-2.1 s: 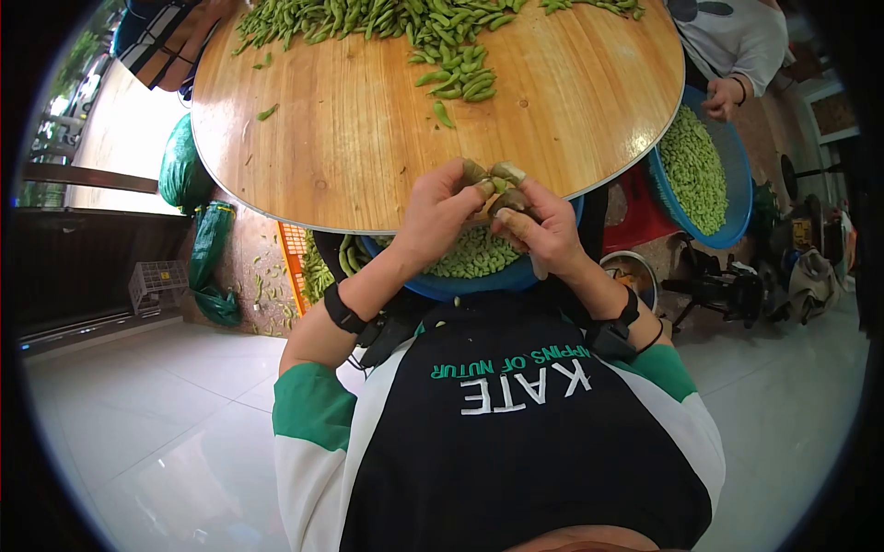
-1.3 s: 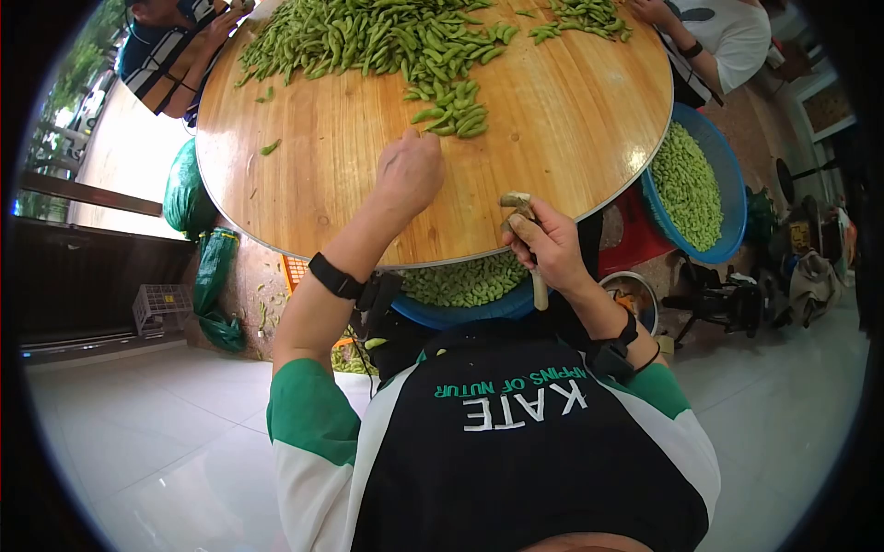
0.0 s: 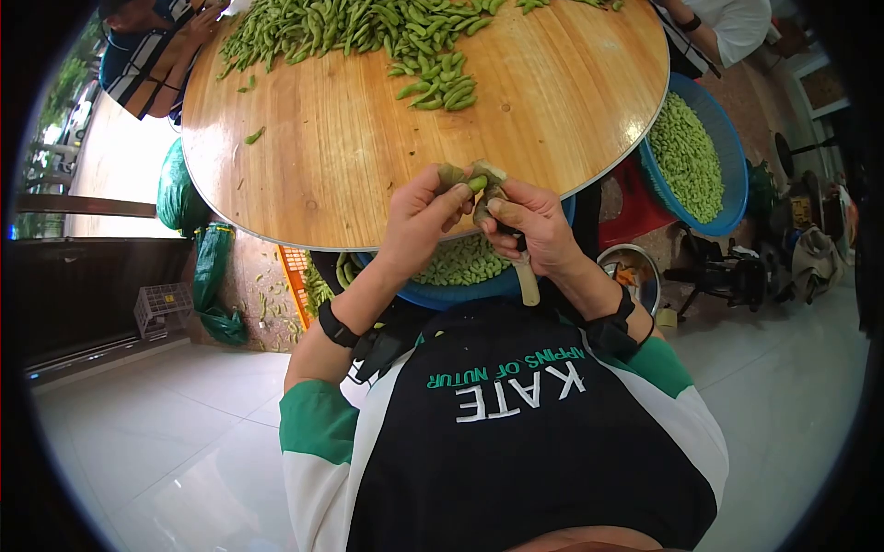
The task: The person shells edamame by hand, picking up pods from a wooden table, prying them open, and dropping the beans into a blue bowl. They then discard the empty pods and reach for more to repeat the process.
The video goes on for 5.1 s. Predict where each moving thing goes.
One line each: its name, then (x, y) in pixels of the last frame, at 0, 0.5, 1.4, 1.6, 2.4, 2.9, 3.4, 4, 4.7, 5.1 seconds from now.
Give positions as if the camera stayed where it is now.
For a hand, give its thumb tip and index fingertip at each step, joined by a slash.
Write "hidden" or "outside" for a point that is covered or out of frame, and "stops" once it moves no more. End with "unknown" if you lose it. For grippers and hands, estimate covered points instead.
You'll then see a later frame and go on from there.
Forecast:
small knife with pale handle: (521, 254) (529, 263) (533, 241) (527, 243) (545, 230) (557, 243) (543, 240) (512, 246) (521, 255) (515, 238)
green edamame pod: (477, 184) (495, 195) (355, 164) hidden hidden hidden hidden hidden hidden hidden
green edamame pod: hidden hidden hidden hidden hidden hidden hidden (467, 177) (470, 188) (481, 217)
left hand: (463, 190)/(472, 181) (480, 188)/(483, 198) (356, 173)/(349, 173) (269, 234)/(260, 239) (474, 224)/(475, 217) (390, 108)/(392, 98) (413, 109)/(407, 102) (458, 176)/(456, 166) (459, 193)/(461, 183) (474, 213)/(478, 213)
right hand: (497, 204)/(472, 180) (495, 220)/(483, 191) (508, 245)/(511, 228) (505, 243)/(499, 219) (518, 233)/(504, 201) (542, 199)/(518, 192) (527, 182)/(502, 172) (489, 182)/(463, 169) (492, 202)/(469, 190) (496, 235)/(485, 202)

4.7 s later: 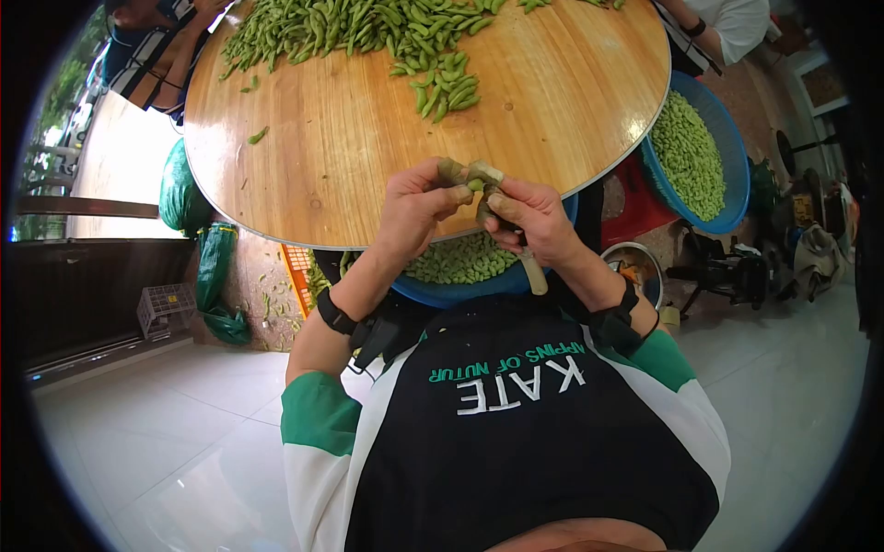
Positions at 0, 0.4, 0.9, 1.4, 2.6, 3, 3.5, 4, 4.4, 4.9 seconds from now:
small knife with pale handle: (525, 253) (519, 236) (533, 260) (539, 267) (529, 273) (532, 263) (534, 260) (536, 269) (532, 274) (527, 276)
green edamame pod: (474, 186) (485, 215) (480, 205) (489, 201) (493, 206) (500, 221) (490, 217) (494, 231) (498, 236) (497, 238)
left hand: (463, 192)/(466, 181) (478, 211)/(483, 211) (485, 220)/(487, 199) (475, 211)/(480, 210) (484, 211)/(483, 210) (487, 226)/(492, 225) (481, 226)/(485, 227) (480, 234)/(476, 230) (486, 245)/(481, 237) (484, 239)/(480, 230)
right hand: (496, 200)/(473, 188) (500, 233)/(489, 200) (513, 200)/(494, 199) (510, 214)/(481, 208) (505, 223)/(487, 204) (509, 213)/(497, 204) (504, 216)/(496, 218) (502, 225)/(502, 230) stops

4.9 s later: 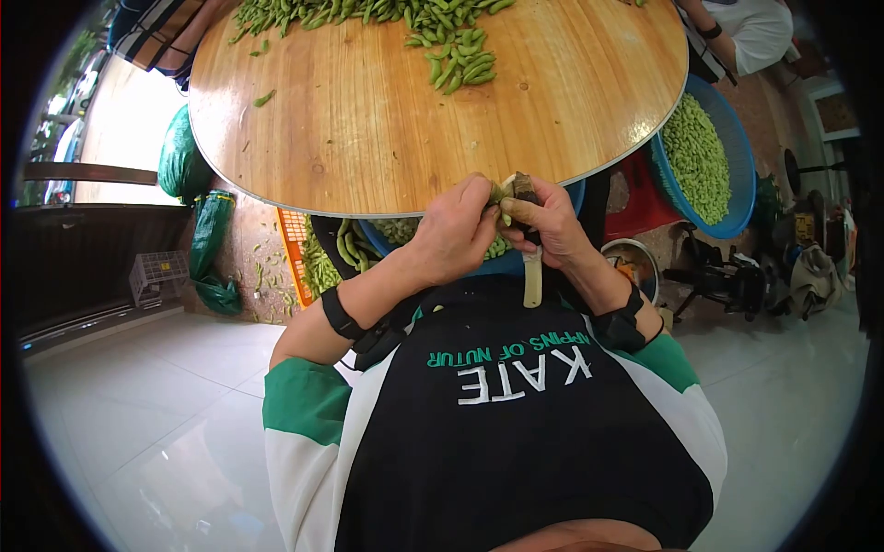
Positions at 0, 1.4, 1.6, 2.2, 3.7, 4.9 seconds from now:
small knife with pale handle: (532, 255) (532, 225) (531, 231) (535, 237) (541, 250) (530, 257)
green edamame pod: hidden (494, 132) (491, 143) (497, 148) (491, 184) (487, 190)
left hand: (491, 214)/(487, 204) (475, 143)/(476, 142) (475, 155)/(476, 152) (485, 161)/(484, 155) (495, 198)/(497, 176) (476, 195)/(479, 189)
right hand: (507, 204)/(505, 205) (518, 155)/(488, 139) (516, 164)/(485, 149) (521, 158)/(494, 148) (510, 198)/(508, 197) (502, 206)/(483, 194)

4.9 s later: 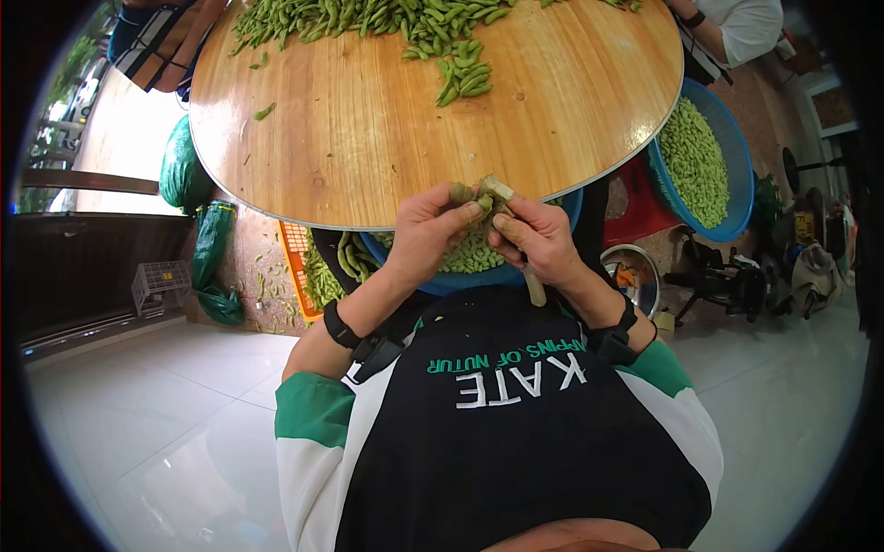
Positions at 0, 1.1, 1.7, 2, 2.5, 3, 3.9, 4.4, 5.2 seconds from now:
small knife with pale handle: (528, 268) (535, 221) (535, 231) (530, 242) (525, 249) (516, 219) (533, 254) (533, 216) (529, 225)
green edamame pod: hidden hidden (477, 142) (483, 165) (479, 172) (479, 200) (495, 193) (496, 209) hidden
left hand: (474, 208)/(477, 202) (420, 144)/(415, 140) (465, 155)/(469, 149) (470, 175)/(472, 177) (465, 181)/(466, 180) (470, 179)/(475, 190) (482, 190)/(488, 194) (474, 218)/(486, 201) (358, 166)/(363, 153)
right hand: (500, 219)/(481, 207) (516, 228)/(505, 196) (516, 169)/(494, 151) (510, 180)/(481, 161) (502, 189)/(475, 166) (499, 224)/(482, 190) (507, 207)/(493, 187) (516, 209)/(512, 192) (497, 236)/(497, 229)

